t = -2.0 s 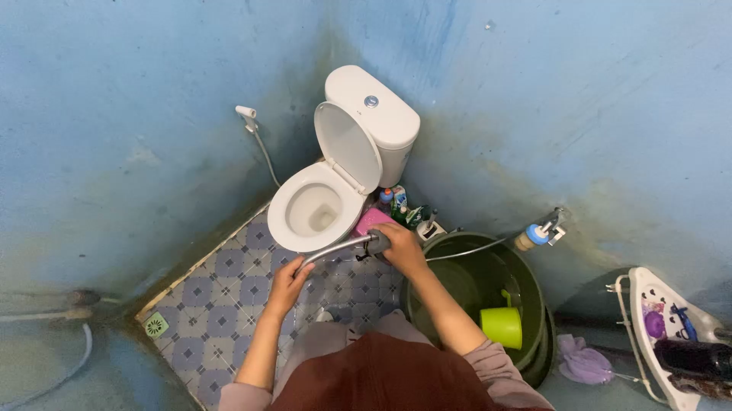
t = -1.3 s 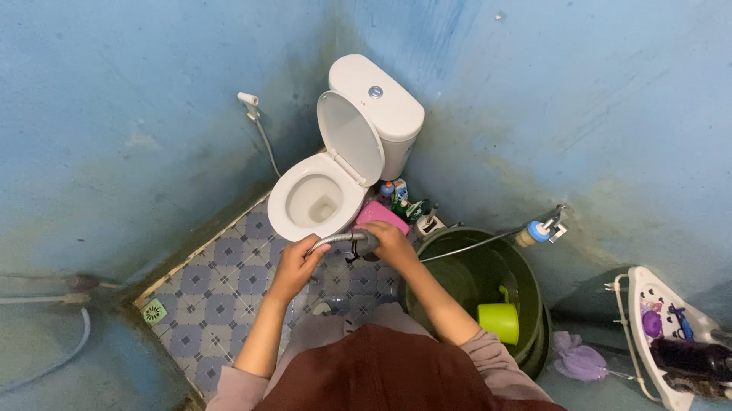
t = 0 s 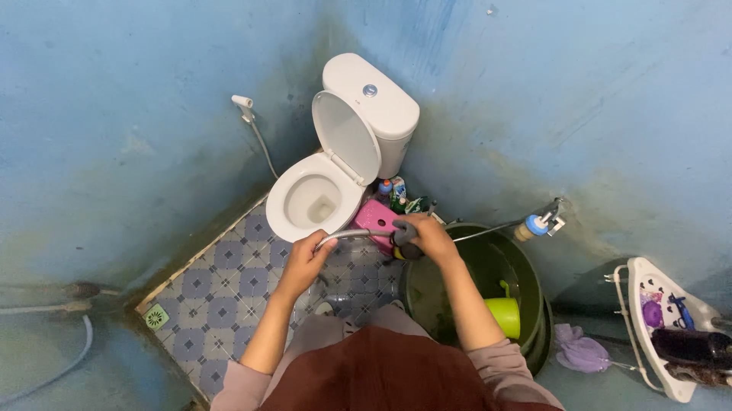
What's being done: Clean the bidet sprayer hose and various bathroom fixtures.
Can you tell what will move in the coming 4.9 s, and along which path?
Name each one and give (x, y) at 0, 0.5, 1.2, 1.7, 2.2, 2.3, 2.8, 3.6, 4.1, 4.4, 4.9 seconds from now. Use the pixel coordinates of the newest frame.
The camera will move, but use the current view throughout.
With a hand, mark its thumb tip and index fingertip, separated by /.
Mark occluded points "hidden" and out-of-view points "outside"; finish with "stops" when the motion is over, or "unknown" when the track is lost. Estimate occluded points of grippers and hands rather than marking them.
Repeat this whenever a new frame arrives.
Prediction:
chrome handheld sprayer with metal hose: (355, 233) (336, 238) (346, 237) (348, 232) (339, 234) (344, 233) (336, 236) (334, 244) (334, 237) (330, 238) (337, 243)
gray and yellow cleaning cloth: (404, 237) (354, 244) (367, 240) (367, 238) (355, 238) (367, 238) (353, 240) (351, 243) (365, 237) (345, 243) (347, 245)
left hand: (334, 241)/(332, 244) (336, 244)/(335, 244) (342, 243)/(336, 251) (342, 241)/(339, 246) (340, 241)/(336, 246) (337, 241)/(334, 244) (340, 241)/(335, 247) (339, 262)/(338, 265) (315, 254)/(313, 261) (331, 243)/(327, 251) (339, 243)/(334, 248)
right hand: (410, 241)/(397, 220) (354, 247)/(343, 229) (373, 243)/(360, 222) (373, 241)/(363, 220) (364, 242)/(348, 219) (377, 242)/(363, 220) (358, 239)/(344, 220) (346, 240)/(340, 224) (362, 235)/(356, 217) (345, 242)/(333, 223) (348, 243)/(335, 222)

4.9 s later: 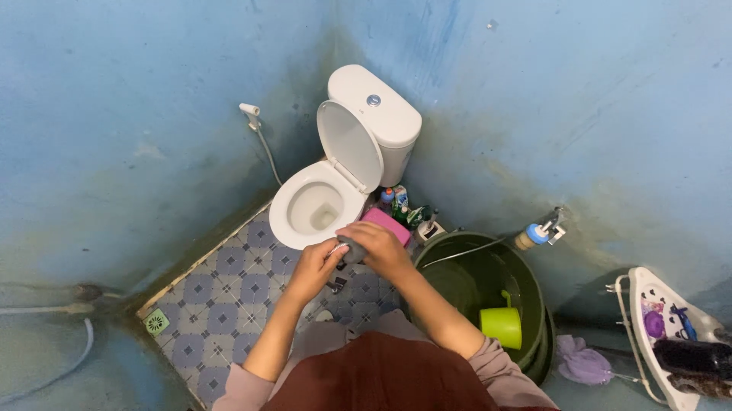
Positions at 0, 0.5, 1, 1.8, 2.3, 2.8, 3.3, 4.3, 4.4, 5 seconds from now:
chrome handheld sprayer with metal hose: (343, 248) (357, 243) (357, 241) (354, 241) (361, 241) (346, 245) (352, 238) stops
gray and yellow cleaning cloth: (353, 250) (373, 245) (377, 244) (367, 245) (388, 242) (357, 253) (391, 231) (373, 243) (365, 242) (378, 246)
left hand: (346, 248)/(340, 253) (338, 246)/(339, 259) (336, 247)/(337, 260) (338, 245)/(339, 256) (338, 245)/(339, 257) (338, 244)/(340, 259) (330, 259)/(328, 263) (346, 248)/(342, 251) (345, 247)/(342, 251) (338, 248)/(336, 253)
right hand: (354, 248)/(342, 227) (375, 243)/(367, 225) (379, 241)/(370, 225) (369, 245)/(358, 226) (392, 245)/(380, 226) (355, 248)/(346, 232) (391, 233)/(383, 210) (376, 242)/(365, 224) (365, 240)/(355, 221) (379, 246)/(371, 227)

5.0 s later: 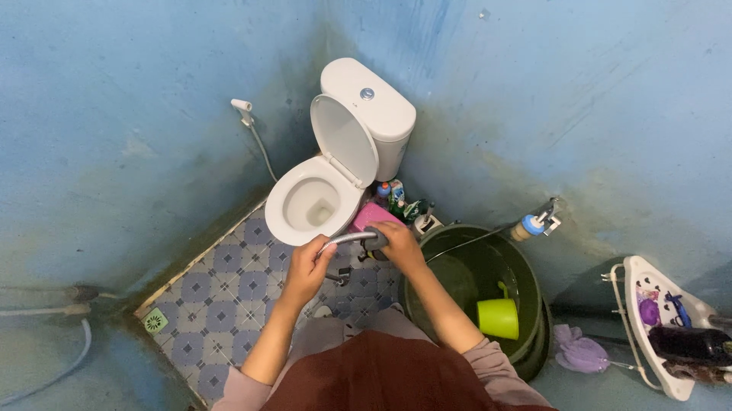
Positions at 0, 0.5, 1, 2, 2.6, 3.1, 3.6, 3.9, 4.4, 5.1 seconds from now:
chrome handheld sprayer with metal hose: (349, 237) (347, 239) (337, 247) (356, 245) (335, 248) (345, 233) stops
gray and yellow cleaning cloth: (374, 242) (366, 243) (350, 250) (374, 246) (353, 252) (385, 229) (359, 244) (365, 244) stops
left hand: (334, 246)/(332, 251) (337, 248)/(333, 252) (339, 249)/(336, 253) (346, 254)/(342, 257) (340, 257)/(339, 256) (327, 256)/(320, 261) (333, 245)/(332, 248) (331, 247)/(329, 252) (335, 246)/(333, 254) (327, 241)/(326, 247)
right hand: (376, 242)/(367, 223) (372, 243)/(358, 224) (354, 248)/(337, 229) (379, 246)/(365, 227) (354, 251)/(342, 232) (386, 231)/(378, 208) (365, 244)/(349, 224) (369, 247)/(355, 226) stops

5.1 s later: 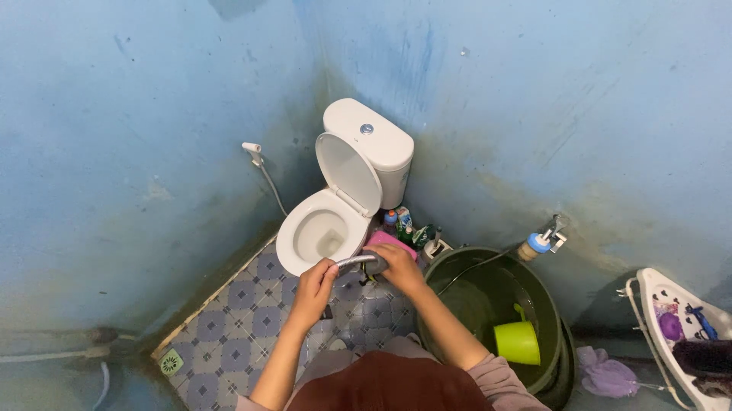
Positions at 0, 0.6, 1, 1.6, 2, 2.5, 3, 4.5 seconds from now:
gray and yellow cleaning cloth: (374, 265) (381, 265) (360, 271) (355, 273) (377, 253) (356, 269) (363, 264) (360, 269)
left hand: (335, 267)/(334, 273) (340, 269)/(340, 275) (346, 266)/(346, 270) (343, 266)/(343, 271) (339, 280)/(337, 281) (350, 271)/(348, 269) (346, 269)/(342, 270) (351, 272)/(343, 275)
right hand: (377, 267)/(365, 247) (385, 268)/(372, 248) (360, 267)/(348, 249) (357, 268)/(344, 254) (374, 254)/(368, 233) (360, 264)/(348, 249) (364, 266)/(353, 246) (364, 274)/(344, 250)

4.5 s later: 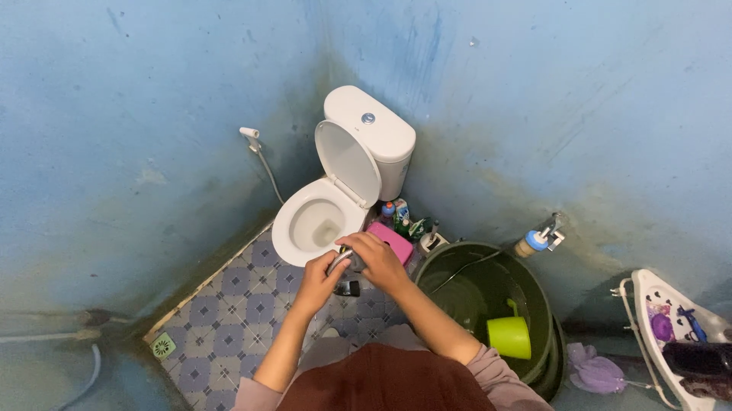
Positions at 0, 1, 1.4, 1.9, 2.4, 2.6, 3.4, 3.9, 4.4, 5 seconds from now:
chrome handheld sprayer with metal hose: (341, 257) (348, 249) (343, 253) (351, 251) (356, 250) (348, 256) (347, 252) (354, 255) (361, 240) (361, 248)
gray and yellow cleaning cloth: (356, 260) (366, 252) (354, 255) (367, 250) (376, 248) (359, 255) (359, 253) (367, 252) (389, 237) (391, 236)
left hand: (347, 262)/(339, 264) (343, 258)/(340, 257) (347, 258)/(344, 258) (348, 259)/(345, 259) (351, 258)/(347, 257) (354, 258)/(351, 256) (352, 256)/(351, 251) (356, 259)/(354, 254) (355, 275)/(347, 268) (352, 272)/(346, 260)
right hand: (360, 265)/(340, 241) (375, 260)/(358, 234) (365, 256)/(342, 231) (367, 255)/(357, 231) (365, 251)/(369, 237) (359, 257)/(352, 234) (363, 254)/(351, 228) (368, 262)/(358, 233) (384, 236)/(380, 212) (390, 241)/(383, 217)

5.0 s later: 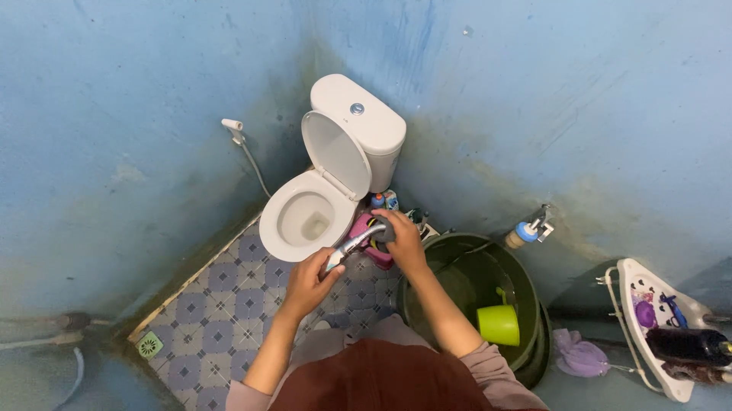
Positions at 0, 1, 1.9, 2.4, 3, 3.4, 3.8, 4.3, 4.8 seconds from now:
chrome handheld sprayer with metal hose: (351, 244) (326, 285) (333, 278) (358, 225) (375, 264) (349, 300) (402, 251) (466, 224) (534, 206)
gray and yellow cleaning cloth: (382, 232) (344, 255) (379, 274) (363, 286) (391, 239) (414, 248) (460, 254) (449, 248) (508, 248)
left hand: (343, 269)/(336, 256) (307, 239)/(343, 237) (348, 255)/(364, 253) (365, 239)/(377, 238) (388, 261)/(386, 254) (387, 262)/(383, 275) (394, 266)/(399, 271) (417, 243)/(426, 238) (468, 237)/(462, 250)
right hand: (381, 237)/(373, 212) (340, 267)/(330, 234) (376, 259)/(372, 254) (362, 267)/(371, 249) (384, 233)/(399, 216) (422, 227)/(441, 217) (503, 237)/(508, 226) (441, 237)/(454, 231) (504, 237)/(512, 240)

